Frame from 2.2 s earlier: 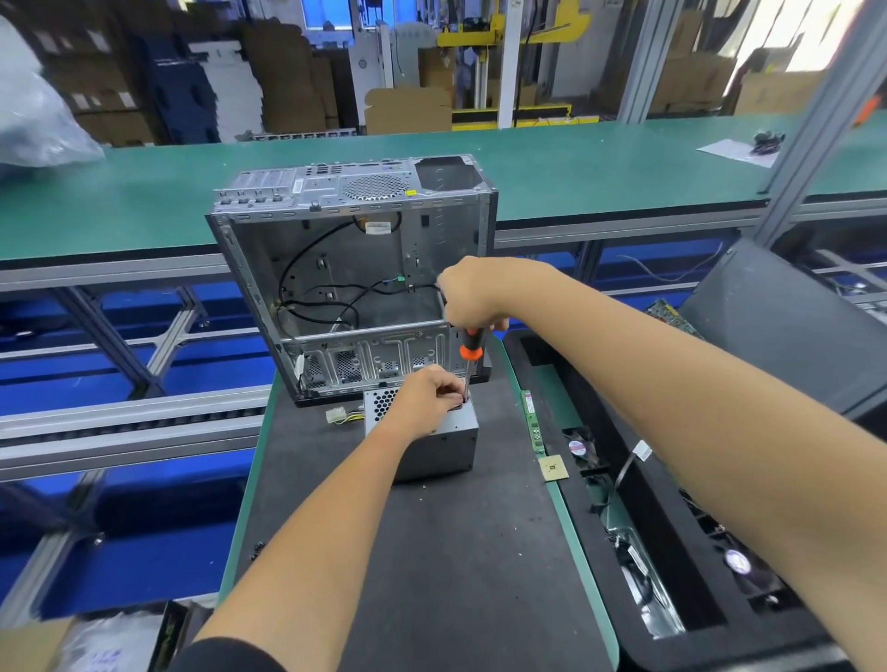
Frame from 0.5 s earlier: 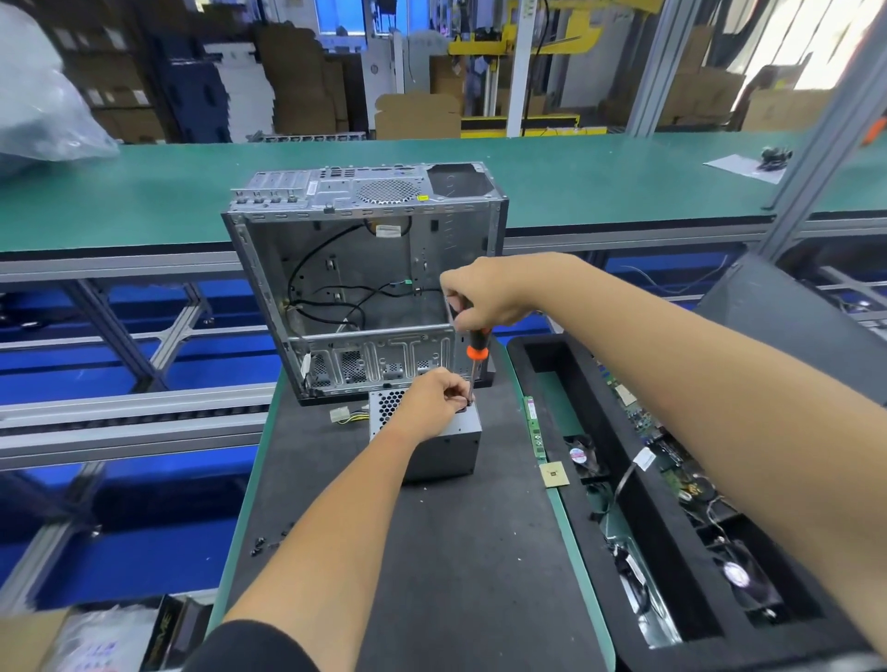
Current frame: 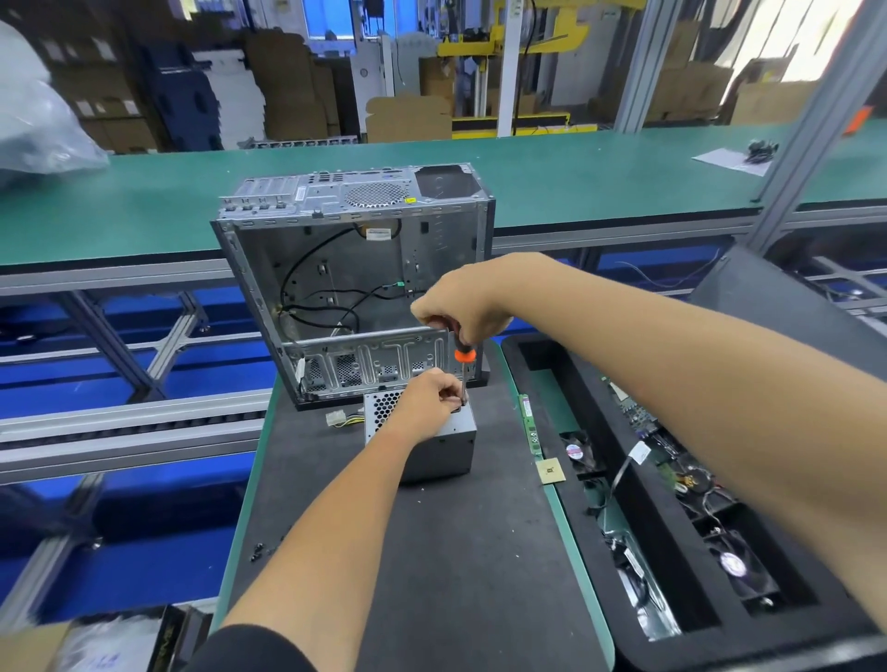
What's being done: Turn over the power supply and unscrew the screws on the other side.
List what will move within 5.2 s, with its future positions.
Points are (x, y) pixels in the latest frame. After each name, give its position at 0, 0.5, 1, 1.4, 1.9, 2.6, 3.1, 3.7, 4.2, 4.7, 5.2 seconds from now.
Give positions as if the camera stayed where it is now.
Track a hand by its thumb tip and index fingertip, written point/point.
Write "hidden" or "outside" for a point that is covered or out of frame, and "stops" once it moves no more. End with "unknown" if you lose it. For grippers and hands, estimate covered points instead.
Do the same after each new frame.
right hand: (467, 326)/(450, 319) (469, 312)/(489, 320) (447, 332)/(475, 320) (455, 330)/(479, 311) (446, 283)/(471, 294) (428, 328)/(449, 318) (442, 296)/(448, 298) (451, 307)/(439, 303) (457, 327)/(436, 307) (456, 331)/(446, 313) (463, 316)/(443, 311)

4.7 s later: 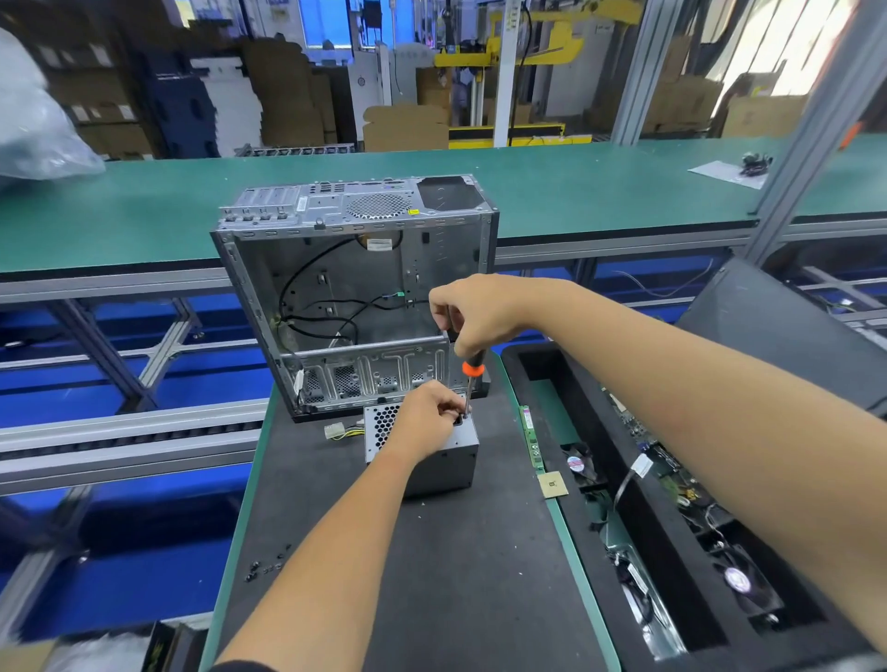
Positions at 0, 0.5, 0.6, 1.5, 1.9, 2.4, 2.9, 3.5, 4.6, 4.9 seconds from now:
right hand: (461, 345)/(450, 327) (467, 330)/(448, 325) (467, 336)/(453, 327) (465, 341)/(451, 321) (470, 334)/(451, 320) (468, 336)/(450, 321) (472, 341)/(448, 326) (448, 338)/(456, 325) (446, 330)/(463, 319) (460, 343)/(459, 325)

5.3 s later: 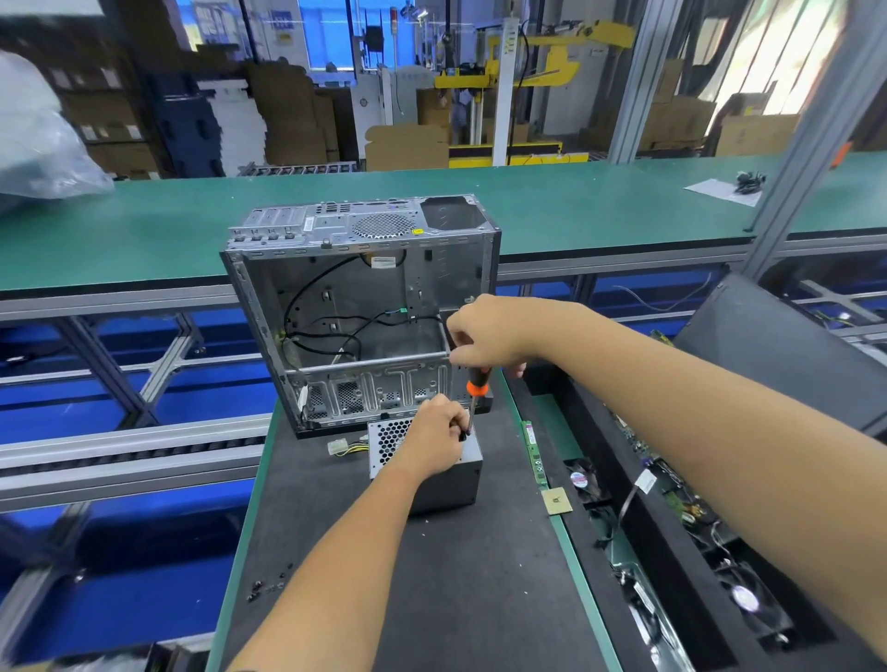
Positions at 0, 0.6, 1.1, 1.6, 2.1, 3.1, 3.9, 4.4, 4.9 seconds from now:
orange and black screwdriver: (477, 388) (477, 386) (476, 385) (480, 386) (477, 380) (488, 389) (323, 417) (286, 495) (297, 509)
left hand: (440, 428)/(462, 433) (442, 429)/(465, 433) (443, 427)/(462, 432) (441, 432)/(465, 431) (463, 433)/(465, 432) (440, 433)/(463, 426) (292, 478)/(309, 481) (249, 569)/(267, 564) (246, 534)/(254, 539)
right hand: (451, 349)/(473, 348) (468, 356)/(474, 348) (476, 354)/(458, 349) (470, 346)/(472, 343) (476, 346)/(466, 340) (495, 382)/(494, 356) (334, 419)/(346, 421) (296, 498)/(302, 488) (302, 509)/(315, 505)

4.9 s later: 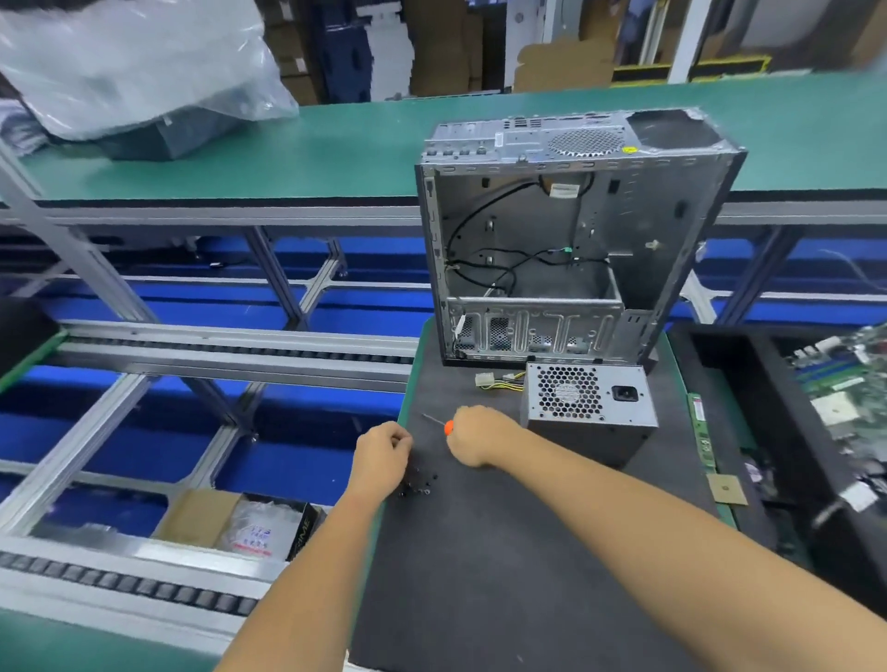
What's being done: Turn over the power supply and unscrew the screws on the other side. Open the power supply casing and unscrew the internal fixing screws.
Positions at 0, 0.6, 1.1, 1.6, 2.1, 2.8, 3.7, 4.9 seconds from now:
orange and black screwdriver: (449, 428) (458, 489) (461, 480) (464, 469) (467, 458) stops
power supply unit: (588, 413) (588, 413) (589, 415) (597, 428) (603, 449) (590, 448) (593, 453) (597, 459)
grey metal power supply cover: hidden hidden hidden hidden (593, 407) (587, 430) (590, 438) (595, 445)
left hand: (404, 438)/(410, 444) (440, 433)/(445, 439) (536, 342)/(525, 358) (549, 385)/(545, 395) (567, 424)/(564, 422) (551, 411)/(541, 421) (554, 402)/(554, 420) (561, 383)/(534, 415)
right hand: (457, 429)/(465, 428) (462, 466)/(467, 449) (620, 330)/(641, 345) (625, 395)/(630, 419) (625, 418)/(622, 432) (614, 404)/(608, 424) (625, 394)/(613, 425) (632, 376)/(625, 415)

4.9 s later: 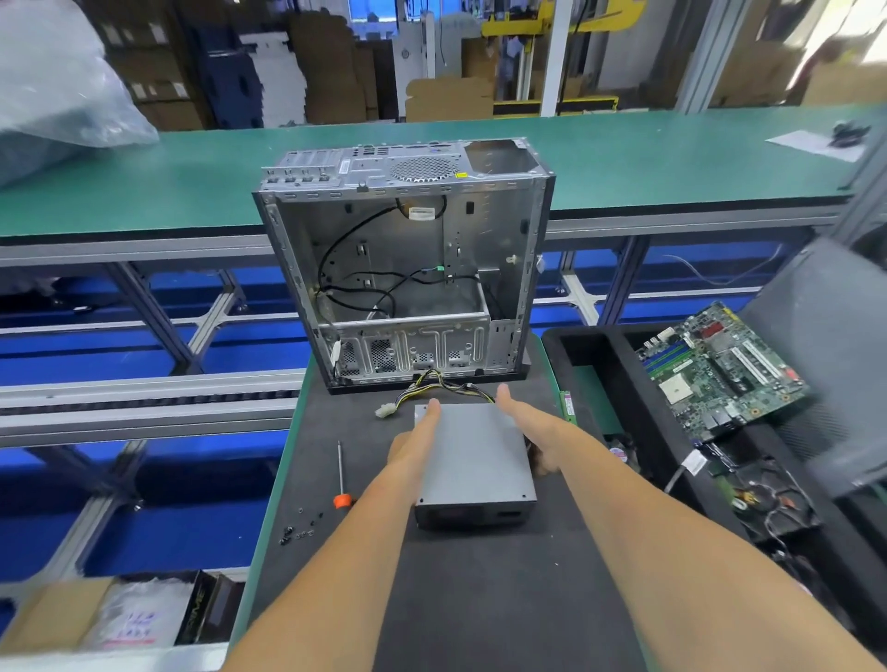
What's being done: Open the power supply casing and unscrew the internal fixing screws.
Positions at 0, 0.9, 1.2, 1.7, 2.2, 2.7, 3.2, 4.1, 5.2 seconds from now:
power supply unit: (474, 467) (474, 478) (475, 485) (472, 483) (475, 484) (474, 484) (476, 484) stops
grey metal power supply cover: (474, 453) (473, 465) (474, 471) (473, 467) (475, 469) (474, 471) (476, 473) (477, 481) (478, 483)
left hand: (435, 397)/(420, 433) (425, 397)/(416, 407) (439, 420)/(441, 418) (408, 406)/(413, 435) (436, 407)/(429, 430) (433, 424)/(424, 420) (433, 428)/(417, 411) (436, 432)/(436, 429) (432, 442)/(423, 433)
right hand: (497, 383)/(502, 419) (433, 416)/(461, 409) (441, 416)/(460, 415) (513, 402)/(517, 424) (511, 416)/(518, 422) (493, 423)/(497, 425) (485, 423)/(497, 433) (512, 442)/(513, 439) (514, 452)/(515, 449)

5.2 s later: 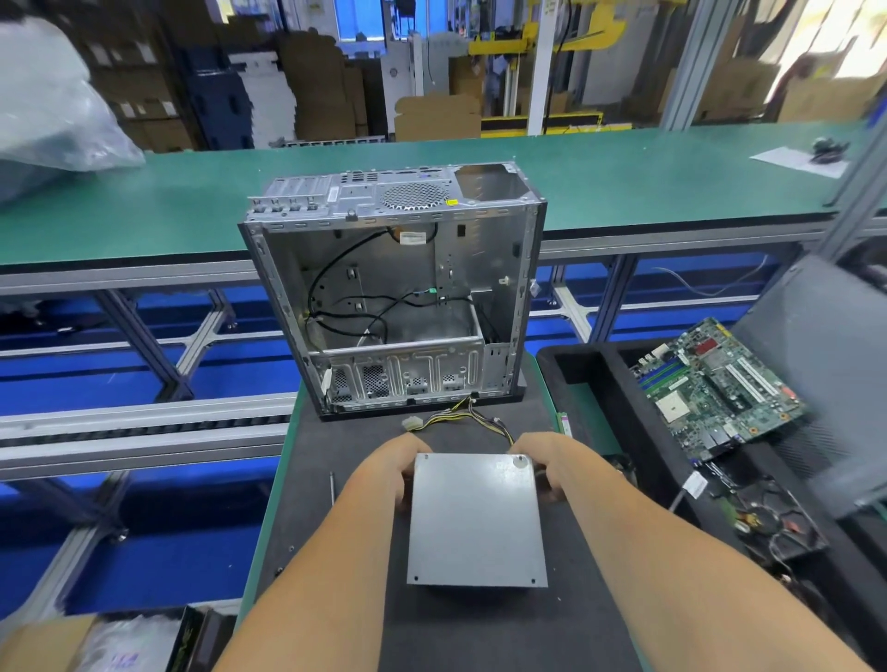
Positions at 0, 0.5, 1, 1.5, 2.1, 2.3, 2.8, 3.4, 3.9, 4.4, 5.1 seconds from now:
orange and black screwdriver: (333, 499) (333, 499) (333, 499) (333, 499) (333, 499) (333, 499) (333, 499) (333, 499) (333, 499) (250, 556) (276, 527)
grey metal power supply cover: (477, 518) (476, 516) (476, 504) (476, 506) (455, 454) (419, 449) (370, 432) (353, 466) (304, 454) (286, 462) (293, 463)
left hand: (428, 475)/(418, 468) (425, 471)/(413, 463) (423, 461)/(425, 458) (429, 415)/(401, 454) (402, 387)/(400, 401) (370, 376)/(364, 376) (250, 369)/(336, 376) (304, 489)/(313, 480) (248, 447)/(266, 445) (228, 456)/(237, 441) (231, 458)/(245, 447)
right hand: (512, 482)/(514, 481) (522, 470)/(528, 466) (505, 446)/(511, 455) (490, 425)/(505, 443) (487, 385)/(487, 394) (461, 392)/(464, 407) (435, 395)/(406, 365) (382, 421)/(364, 376) (365, 488)/(378, 467) (311, 529)/(342, 540) (370, 488)/(371, 498)

